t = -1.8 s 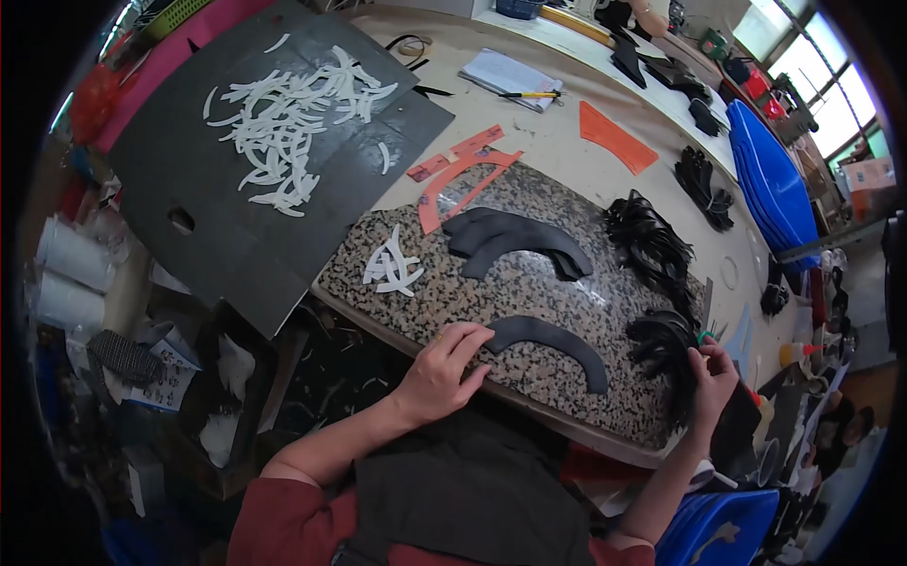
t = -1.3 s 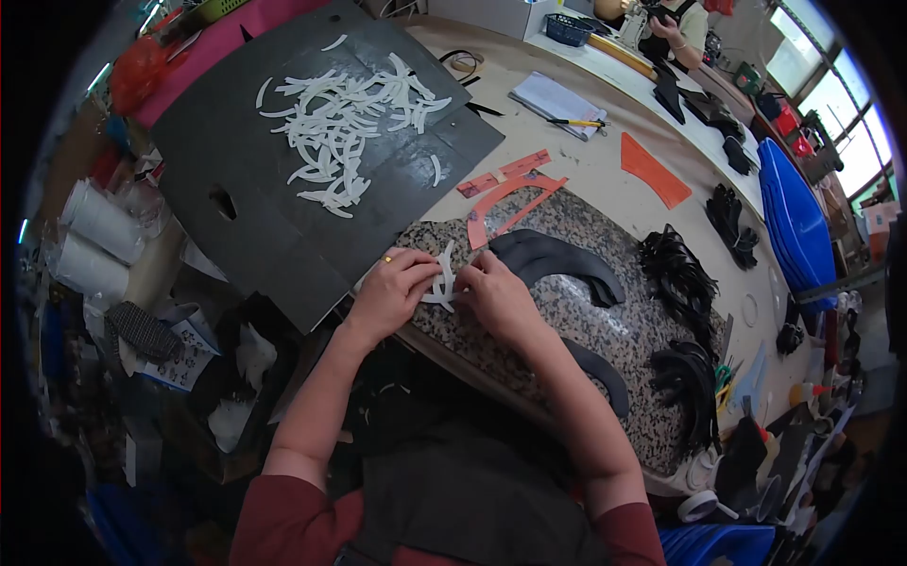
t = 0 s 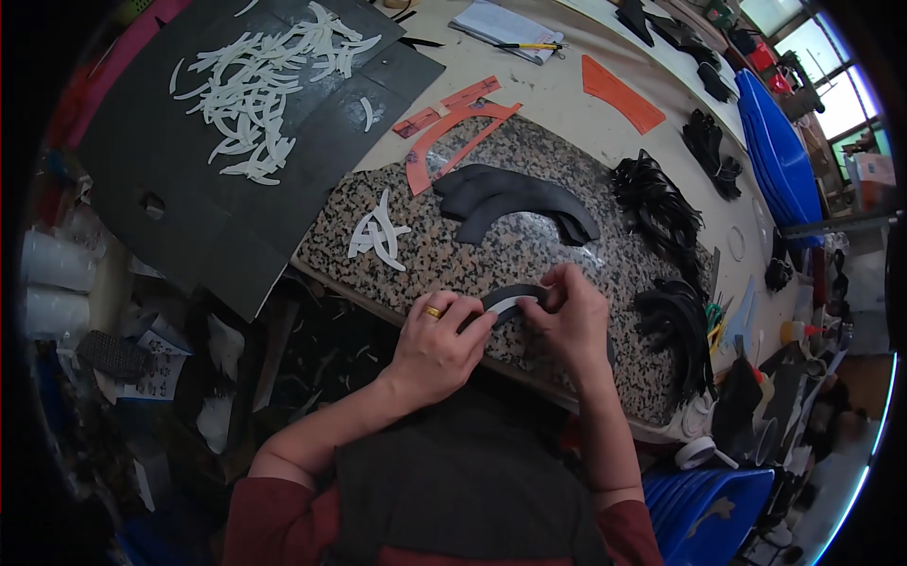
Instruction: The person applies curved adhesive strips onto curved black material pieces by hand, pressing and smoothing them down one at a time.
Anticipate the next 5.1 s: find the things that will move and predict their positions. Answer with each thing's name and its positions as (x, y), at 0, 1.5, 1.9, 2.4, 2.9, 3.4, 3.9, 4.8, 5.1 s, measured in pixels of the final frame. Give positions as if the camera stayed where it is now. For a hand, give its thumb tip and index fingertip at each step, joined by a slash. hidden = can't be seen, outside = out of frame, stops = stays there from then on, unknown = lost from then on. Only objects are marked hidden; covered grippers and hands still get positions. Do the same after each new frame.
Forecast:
curved white adhesive strip: hidden (639, 340) (630, 345) (609, 341) (607, 335) (614, 352) (614, 352) hidden hidden
narrow glossy black strip: hidden hidden hidden hidden hidden (653, 222) (748, 208) (515, 303) (515, 303)
left hand: (480, 337)/(493, 316) (490, 303)/(492, 285) (577, 392)/(598, 370) (580, 395)/(604, 369) (582, 398)/(606, 370) (586, 384)/(602, 347) (563, 372)/(584, 346) (462, 345)/(478, 295) (476, 350)/(494, 309)
right hand: (529, 303)/(550, 279) (639, 352)/(642, 337) (623, 347)/(630, 338) (607, 341)/(620, 325) (604, 341)/(625, 322) (655, 232)/(655, 224) (757, 224)/(755, 211) (507, 306)/(515, 301) (509, 308)/(519, 299)

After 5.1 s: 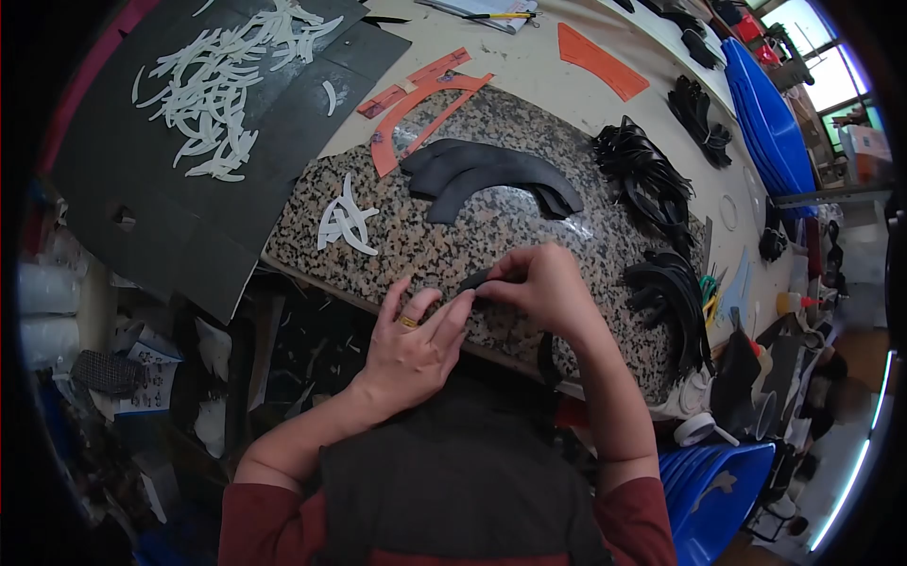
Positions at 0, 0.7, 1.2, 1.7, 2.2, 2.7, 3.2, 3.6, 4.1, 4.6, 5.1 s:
curved black material piece: (485, 277) (485, 277) (485, 277) (485, 277) (485, 277) (485, 277) (485, 277) (542, 288) (540, 322) (682, 295) (682, 295)
narrow glossy black strip: (493, 284) (534, 283) (547, 290) (555, 294) (555, 290) (563, 295) (562, 296) (541, 295) (540, 325) hidden hidden
left hand: (455, 337)/(470, 292) (508, 343)/(524, 296) (523, 347)/(537, 288) (547, 350)/(559, 296) (559, 360)/(582, 304) (576, 403)/(608, 350) (520, 338)/(544, 295) (498, 321)/(510, 266) (490, 334)/(508, 273) (487, 320)/(497, 292) (339, 268)/(336, 248)
right hand: (488, 290)/(499, 280) (539, 293)/(556, 294) (576, 305)/(582, 314) (591, 339)/(600, 343) (597, 327)/(595, 339) (608, 345)/(634, 351) (587, 318)/(617, 321) (567, 315)/(582, 300) (594, 348)/(608, 343) (714, 297)/(717, 298) (360, 232)/(378, 221)

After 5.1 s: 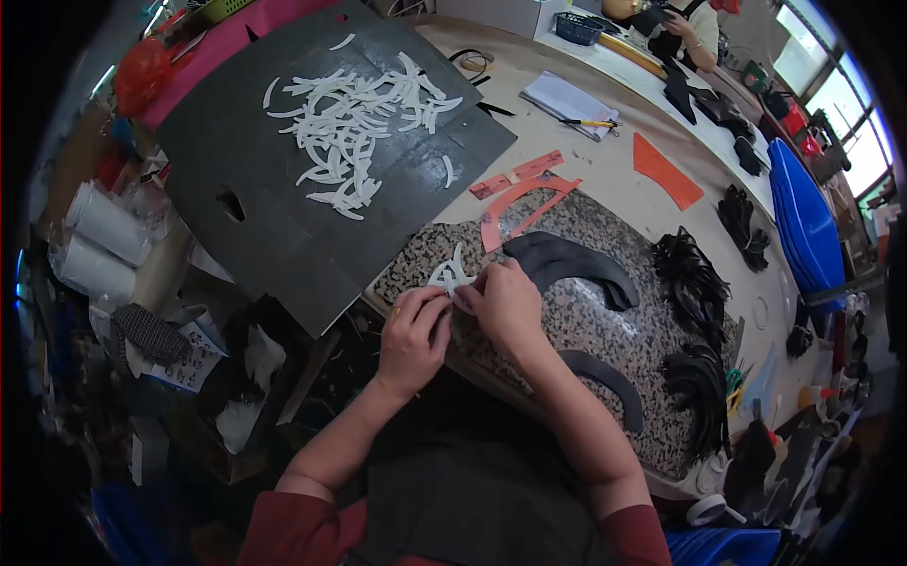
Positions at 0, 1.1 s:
curved white adhesive strip: (461, 294) (585, 399)
curved white adhesive strip: (444, 286) (489, 327)
left hand: (444, 318)/(447, 301) (475, 303)/(474, 313)
right hand: (464, 293)/(479, 287) (605, 397)/(607, 386)

